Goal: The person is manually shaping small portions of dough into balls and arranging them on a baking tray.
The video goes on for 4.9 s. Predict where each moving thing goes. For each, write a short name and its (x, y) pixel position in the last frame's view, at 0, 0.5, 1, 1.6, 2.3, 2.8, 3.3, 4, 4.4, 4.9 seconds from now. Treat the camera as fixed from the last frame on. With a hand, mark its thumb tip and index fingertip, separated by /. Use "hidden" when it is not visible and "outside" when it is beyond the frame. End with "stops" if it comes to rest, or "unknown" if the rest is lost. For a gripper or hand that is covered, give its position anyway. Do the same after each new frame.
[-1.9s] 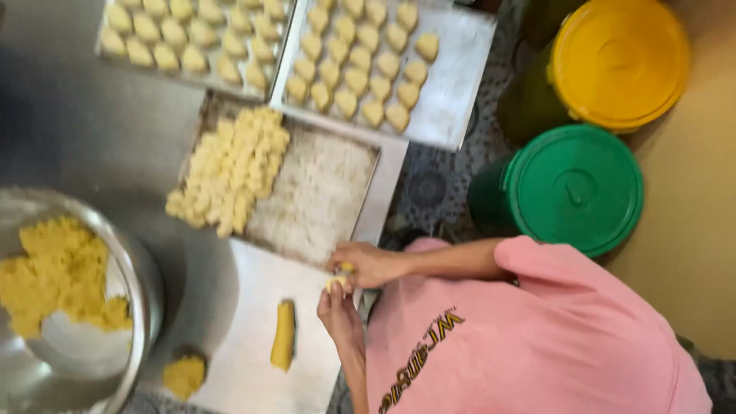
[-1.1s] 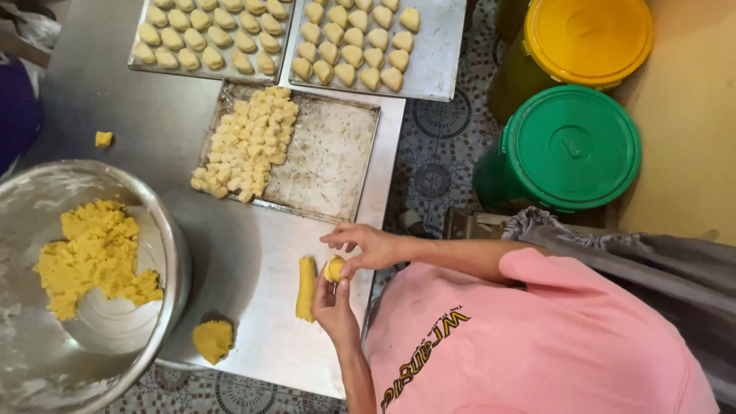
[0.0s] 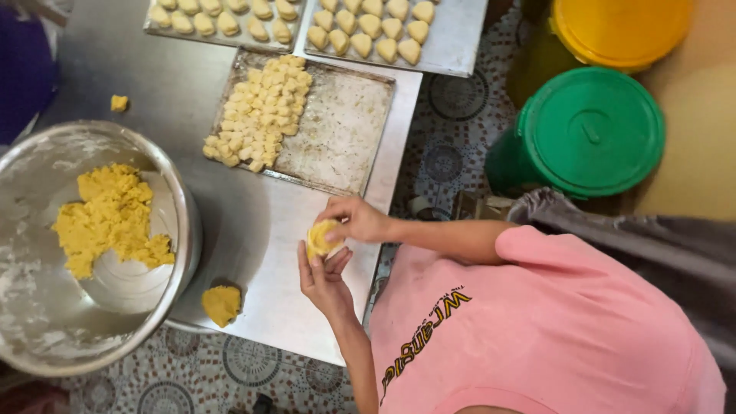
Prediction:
yellow filling log: (302, 253) (287, 243) (285, 259) (285, 259) (285, 259) (285, 259) (285, 259) (285, 259) (288, 249) (321, 257)
pale dough piece: (324, 238) (352, 212) (322, 239) (314, 266) (333, 246) (343, 235) (360, 243) (351, 254) (366, 244) (457, 44)
left hand: (315, 258)/(302, 243) (280, 257)/(272, 253) (305, 241)/(305, 221) (303, 257)/(317, 252) (349, 240)/(332, 217) (366, 244)/(333, 240) (346, 297)/(323, 290) (385, 286)/(375, 260) (280, 263)/(270, 250) (347, 237)/(313, 249)
right hand: (324, 237)/(314, 218) (355, 209)/(345, 195) (328, 245)/(317, 227) (319, 268)/(310, 262) (339, 246)/(348, 236) (371, 244)/(342, 230) (314, 253)/(306, 226) (317, 252)/(307, 213) (368, 255)/(364, 239) (452, 59)/(455, 43)

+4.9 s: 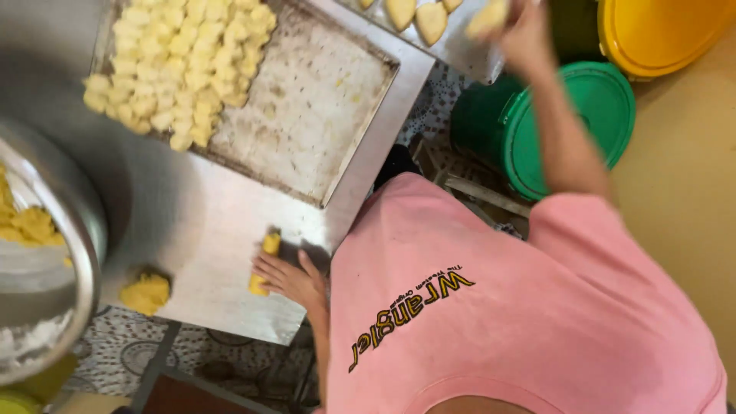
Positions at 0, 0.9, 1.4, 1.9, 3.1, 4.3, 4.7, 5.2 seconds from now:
yellow filling log: (266, 262) (252, 260) (251, 294) (199, 272) (203, 261) stops
pale dough piece: (488, 20) outside hidden hidden hidden hidden hidden hidden
pale dough piece: hidden hidden hidden hidden (192, 206) (272, 300) (271, 313) (273, 350)
small yellow filling piece: hidden hidden hidden (334, 118) (321, 222) (280, 300) (275, 312) (273, 351)
left hand: (298, 252)/(257, 255) (263, 247)/(241, 240) (266, 298)/(245, 299) (239, 227)/(218, 221) (188, 211)/(171, 205) (270, 298)/(264, 295) (268, 316)/(254, 304) (261, 350)/(263, 332)
right hand: (474, 38)/(486, 16) outside (258, 284)/(245, 273) (330, 131)/(322, 116) (301, 237)/(295, 220) (277, 310)/(265, 290) (276, 326)/(265, 308) (280, 341)/(273, 335)

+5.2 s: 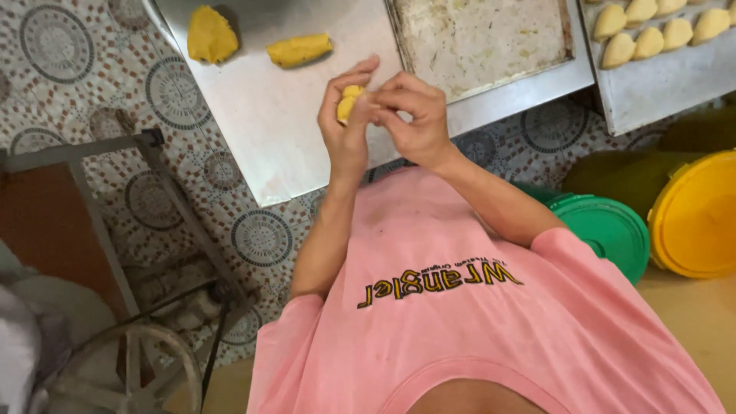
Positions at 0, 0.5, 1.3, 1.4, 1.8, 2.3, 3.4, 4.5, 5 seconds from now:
yellow filling log: (300, 49) (300, 49) (300, 49) (300, 49) (300, 49) (300, 49) hidden (346, 50) (341, 92)
pale dough piece: (350, 105) hidden hidden hidden (358, 114) (338, 119) (629, 95) (612, 69) (612, 69)
left hand: (354, 83)/(365, 74) (371, 98)/(369, 68) (277, 143)/(251, 113) (270, 146)/(267, 128) (339, 121)/(344, 90) (324, 169)/(335, 163) (283, 3)/(225, 15) (345, 35)/(340, 47) (372, 82)/(345, 63)
right hand: (361, 105)/(362, 93) (365, 117)/(370, 97) (307, 95)/(325, 61) (301, 96)/(323, 63) (349, 85)/(344, 74) (322, 90)/(336, 61) (612, 108)/(637, 85) (635, 55)/(674, 15) (638, 76)/(658, 54)

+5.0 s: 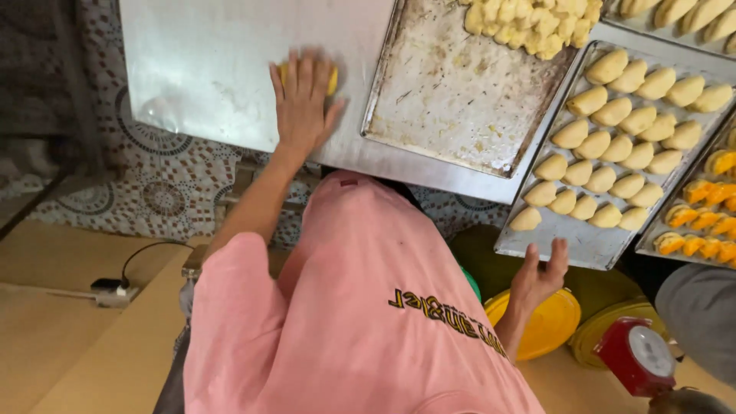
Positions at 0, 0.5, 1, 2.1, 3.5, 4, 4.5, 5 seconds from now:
yellow filling log: (307, 78) (315, 60) hidden (291, 84) outside stops
pale dough piece: hidden hidden hidden hidden hidden outside (342, 96) (315, 114)
small yellow filling piece: hidden hidden hidden hidden (525, 150) (453, 188) (360, 139) (349, 145)
left hand: (344, 92)/(327, 53) (354, 77)/(332, 37) unknown
right hand: (537, 245)/(560, 239) (534, 248)/(549, 241) (504, 274)/(517, 267) (308, 95)/(322, 82) (553, 136)/(521, 129) (491, 163)/(460, 179) (339, 104)/(356, 97) (309, 122)/(327, 106)

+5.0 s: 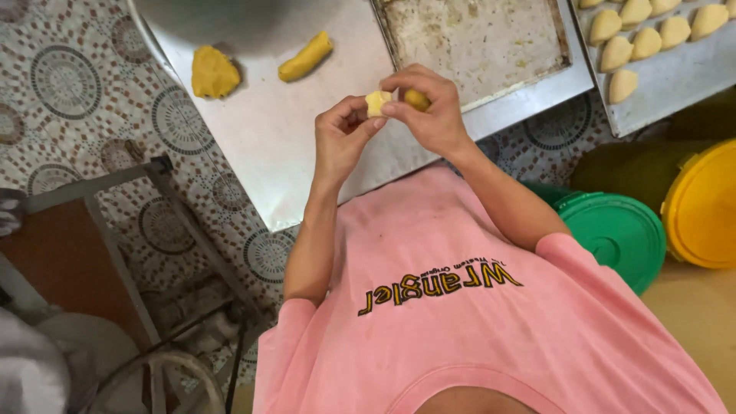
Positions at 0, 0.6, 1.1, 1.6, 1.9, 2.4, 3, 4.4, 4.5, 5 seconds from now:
pale dough piece: (378, 103) (363, 137) (377, 147) (363, 120) (368, 134) (386, 124) (370, 128) (373, 132) (371, 131) (362, 122)
small yellow filling piece: (416, 99) (397, 136) (408, 139) (373, 125) (372, 141) (389, 129) (368, 128) hidden hidden hidden
left hand: (387, 119)/(376, 104) (373, 151)/(367, 137) (374, 141)/(373, 146) (373, 124)/(367, 115) (373, 142)/(367, 124) (374, 122)/(375, 110) (376, 160)/(359, 100) (385, 145)/(347, 113) (382, 148)/(351, 119) (386, 160)/(361, 124)
right hand: (379, 105)/(383, 88) (367, 138)/(373, 128) (379, 143)/(384, 130) (370, 137)/(372, 106) (371, 136)/(370, 118) (383, 147)/(385, 108) (376, 122)/(381, 115) (391, 153)/(390, 113) (374, 157)/(375, 117) (364, 159)/(367, 122)

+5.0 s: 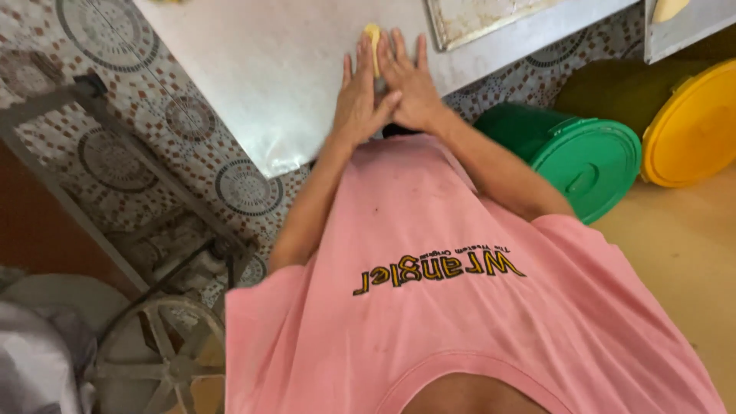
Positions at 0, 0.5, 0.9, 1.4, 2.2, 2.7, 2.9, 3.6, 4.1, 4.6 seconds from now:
yellow filling log: hidden hidden hidden hidden outside (399, 14) (403, 46) outside outside outside
pale dough piece: (373, 46) (373, 93) (370, 59) (489, 51) (664, 40) outside stops
pale dough piece: hidden hidden hidden hidden hidden hidden hidden hidden outside (418, 44)
small yellow filling piece: hidden hidden hidden hidden hidden hidden hidden outside (593, 38) (467, 43)
left hand: (401, 96)/(371, 48) (298, 108)/(272, 72) (363, 70)/(352, 17) (337, 148)/(354, 128) outside (395, 37)/(369, 7) (404, 53)/(399, 24) outside outside (420, 64)/(404, 37)
right hand: (372, 93)/(379, 45) (313, 40)/outside (375, 45)/(367, 31) (332, 39)/outside (631, 51)/(658, 23) outside (396, 56)/(400, 8) outside (571, 28)/(593, 40) (429, 40)/(425, 23)

